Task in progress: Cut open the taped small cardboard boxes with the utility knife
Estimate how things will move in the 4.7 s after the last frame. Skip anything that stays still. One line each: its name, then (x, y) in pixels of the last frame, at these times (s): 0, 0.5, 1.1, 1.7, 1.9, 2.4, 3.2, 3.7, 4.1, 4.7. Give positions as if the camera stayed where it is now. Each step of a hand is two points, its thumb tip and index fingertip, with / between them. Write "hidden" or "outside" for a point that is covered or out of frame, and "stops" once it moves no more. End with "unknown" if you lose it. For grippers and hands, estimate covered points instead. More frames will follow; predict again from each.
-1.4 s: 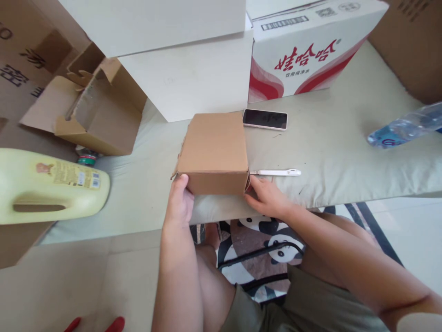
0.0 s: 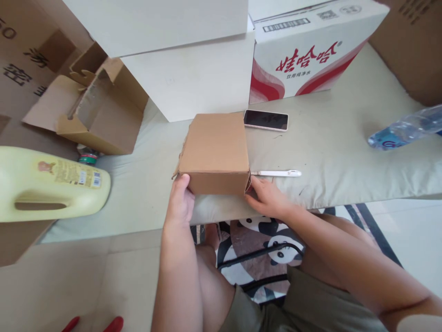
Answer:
right hand: (246, 196)/(246, 191) (246, 196)/(246, 191) (246, 195)/(246, 191) (246, 196)/(245, 191) (246, 195)/(246, 191) (246, 195)/(245, 191) (246, 197)/(248, 194) (247, 195)/(247, 190) (252, 193)/(250, 181) (245, 192)/(244, 182)

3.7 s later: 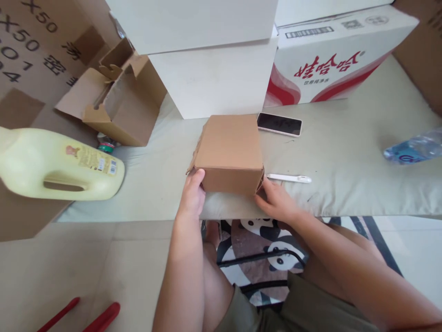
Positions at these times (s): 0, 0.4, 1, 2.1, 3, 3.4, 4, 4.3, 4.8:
left hand: (202, 168)/(208, 156) (205, 169)/(208, 154) (204, 172)/(206, 155) (211, 176)/(205, 153) (211, 176)/(208, 155) (211, 176)/(208, 157) (217, 179)/(215, 157) (204, 177)/(208, 154) (203, 179)/(199, 151)
right hand: (255, 195)/(255, 191) (261, 193)/(260, 182) (255, 192)/(255, 182) (257, 189)/(255, 176) (257, 189)/(256, 176) (257, 189)/(255, 176) (258, 189)/(259, 178) (252, 193)/(252, 177) (251, 194)/(250, 177)

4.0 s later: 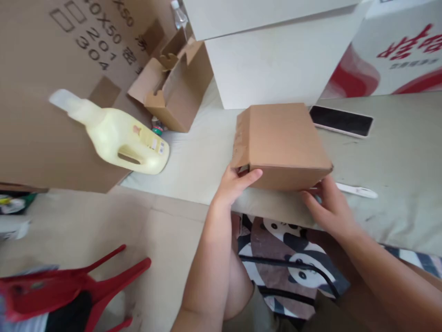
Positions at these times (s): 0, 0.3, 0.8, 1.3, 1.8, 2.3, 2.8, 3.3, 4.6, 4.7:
small taped brown cardboard box: (282, 145) (271, 145) (271, 144) (270, 142) (274, 145) (273, 140) (274, 142) (274, 143) (265, 136) (265, 136)
white utility knife: (351, 190) (351, 190) (351, 190) (351, 190) (351, 190) (351, 190) (351, 190) (351, 190) (322, 184) (322, 185)
left hand: (258, 171)/(255, 147) (246, 166)/(248, 144) (245, 168)/(240, 140) (252, 172)/(240, 143) (252, 173)/(243, 144) (250, 164)/(229, 158) (250, 161)/(239, 154) (253, 166)/(246, 161) (235, 149)/(232, 147) (234, 149)/(231, 146)
right hand: (297, 190)/(299, 177) (290, 192)/(292, 175) (289, 194)/(289, 175) (288, 195)/(287, 177) (291, 192)/(292, 176) (297, 185)/(303, 173) (297, 186)/(305, 161) (299, 186)/(299, 167) (327, 186)/(321, 175) (329, 189)/(325, 178)

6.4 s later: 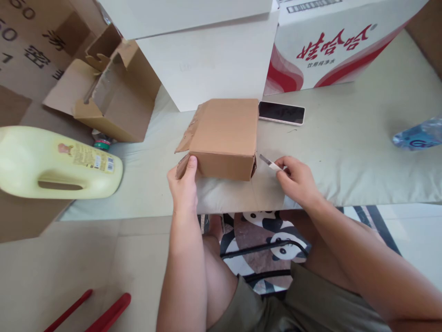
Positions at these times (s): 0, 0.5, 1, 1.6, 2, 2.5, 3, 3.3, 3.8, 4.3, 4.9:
small taped brown cardboard box: (224, 137) (224, 137) (225, 138) (225, 137) (225, 138) (224, 137) (225, 137) (234, 137) (237, 135) (234, 135) (226, 137)
white utility knife: (276, 167) (274, 170) (273, 170) (272, 172) (269, 175) (271, 173) (279, 167) (281, 175) (278, 172) (273, 175) (278, 174)
left hand: (195, 155)/(194, 154) (195, 155)/(195, 153) (195, 155)/(195, 153) (195, 156)/(197, 153) (196, 156)/(197, 155) (196, 155)/(196, 153) (197, 156)/(197, 154) (205, 160)/(204, 168) (211, 161)/(207, 172) (210, 161)/(209, 169) (186, 156)/(185, 155)
right hand: (278, 173)/(274, 171) (274, 175)/(269, 173) (275, 175)/(269, 173) (272, 176)/(267, 176) (269, 178)/(264, 178) (272, 177)/(265, 176) (274, 173)/(275, 178) (267, 178)/(262, 167) (263, 175)/(260, 168) (260, 180)/(254, 175) (271, 167)/(256, 172)

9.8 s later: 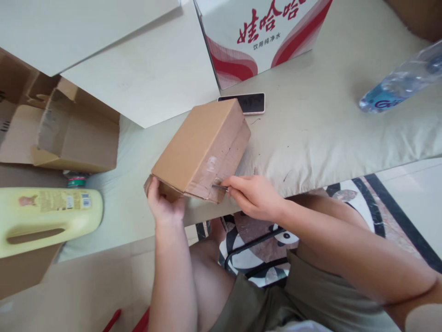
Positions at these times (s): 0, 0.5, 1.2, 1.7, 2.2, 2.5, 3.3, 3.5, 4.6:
white utility knife: (223, 187) (223, 187) (223, 190) (223, 191) (223, 191) (224, 193) (229, 192) (231, 192) (265, 172)
right hand: (230, 190)/(219, 189) (230, 190)/(219, 189) (228, 191)/(220, 191) (228, 193)/(220, 193) (228, 194)/(221, 193) (226, 196)/(224, 197) (228, 195)/(225, 197) (229, 195)/(228, 197) (233, 188)/(229, 185)

